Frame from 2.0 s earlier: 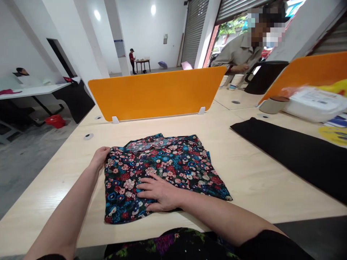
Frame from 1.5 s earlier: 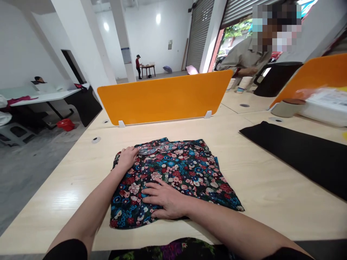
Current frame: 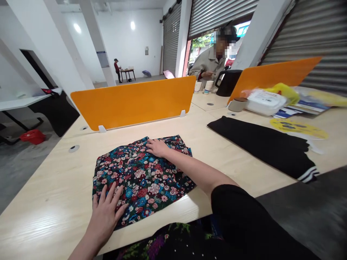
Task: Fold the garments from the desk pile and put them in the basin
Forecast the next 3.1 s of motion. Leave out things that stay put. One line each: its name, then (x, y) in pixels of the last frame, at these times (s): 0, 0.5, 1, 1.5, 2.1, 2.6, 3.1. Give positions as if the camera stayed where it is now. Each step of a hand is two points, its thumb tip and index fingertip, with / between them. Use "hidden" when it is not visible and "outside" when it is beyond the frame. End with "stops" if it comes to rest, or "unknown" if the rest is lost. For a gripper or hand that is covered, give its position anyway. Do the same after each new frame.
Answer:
dark floral garment: (140, 179) (144, 181) (142, 182) (138, 178) (119, 189) (122, 195) (122, 202)
left hand: (123, 204)/(123, 187) (116, 207)/(119, 189) (180, 224)/(180, 206) (170, 186)/(176, 185) (94, 228)/(93, 228) (99, 226)/(101, 221) outside
right hand: (146, 150)/(146, 147) (157, 166)/(154, 157) (170, 154)/(170, 148) (168, 154)/(168, 155) (118, 148)/(119, 146) (126, 172)/(124, 164) (137, 167)/(142, 161)

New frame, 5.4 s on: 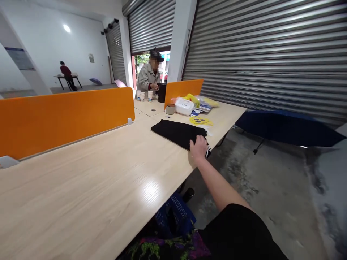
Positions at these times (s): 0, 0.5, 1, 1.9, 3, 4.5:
black jacket with white striped trim: (179, 134) (176, 131) hidden (50, 239) hidden (24, 255)
right hand: (190, 142)/(191, 139) (181, 126)/(180, 129) (114, 206)/(109, 198) (107, 142)/(103, 141) (125, 188)/(121, 172) (132, 150)/(131, 150)

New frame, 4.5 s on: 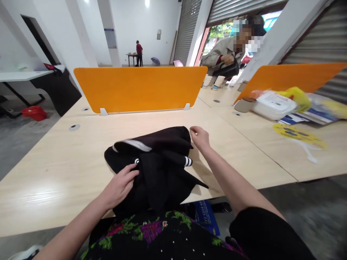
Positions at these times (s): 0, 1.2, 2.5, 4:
black jacket with white striped trim: (155, 168) (154, 174) (151, 165) (142, 169)
left hand: (129, 177)/(138, 174) (129, 164)/(133, 155) (135, 173)/(135, 170) (68, 193)/(68, 192)
right hand: (188, 132)/(186, 132) (199, 212)/(188, 214) (164, 138)/(166, 135) (188, 187)/(186, 190)

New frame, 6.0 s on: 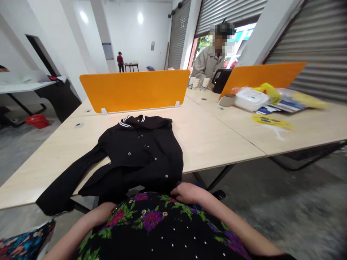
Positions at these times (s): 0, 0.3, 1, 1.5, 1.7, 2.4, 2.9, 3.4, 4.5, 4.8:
right hand: (178, 196)/(172, 196) (172, 144)/(174, 141) (154, 144)/(152, 137) (137, 125)/(139, 122) (157, 110)/(155, 112) (178, 111)/(179, 109) (159, 124)/(159, 121) (160, 120)/(160, 120) (151, 144)/(147, 141) (151, 144)/(147, 141)

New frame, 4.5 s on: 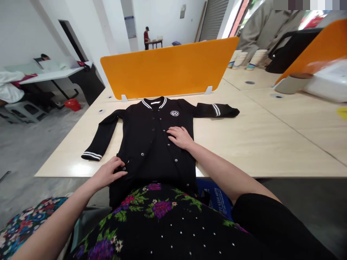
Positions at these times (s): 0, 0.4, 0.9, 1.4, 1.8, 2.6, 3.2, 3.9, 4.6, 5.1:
left hand: (126, 171)/(125, 168) (122, 176)/(117, 180) (131, 194)/(138, 186) (149, 189)/(151, 193) (145, 154)/(144, 143) (145, 154)/(144, 143) (143, 154)/(144, 143) (144, 147)/(144, 142) (150, 137)/(152, 138) (151, 138)/(152, 139)
right hand: (170, 136)/(166, 133) (170, 136)/(166, 132) (170, 136)/(166, 133) (170, 136)/(166, 133) (175, 153)/(177, 150) (166, 172)/(162, 173) unknown

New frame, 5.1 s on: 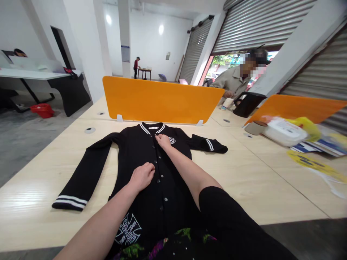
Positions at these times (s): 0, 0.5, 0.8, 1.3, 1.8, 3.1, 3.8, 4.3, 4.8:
black jacket with white striped trim: (155, 177) (155, 178) (155, 178) (155, 177) (155, 178) (157, 175) (158, 178) (166, 185) (167, 186)
left hand: (153, 171)/(154, 172) (153, 171)/(154, 173) (153, 171)/(154, 173) (155, 170)/(154, 159) (152, 156)/(151, 148) (164, 160)/(164, 156) (173, 169)/(171, 159) (187, 232)/(176, 212) (163, 203)/(157, 191)
right hand: (157, 136)/(158, 141) (158, 137)/(157, 136) (151, 136)/(153, 137) (174, 149)/(174, 142) (174, 169)/(172, 160) (209, 254)/(200, 240) (208, 244)/(210, 247) (219, 246)/(209, 244) (200, 255)/(186, 225)

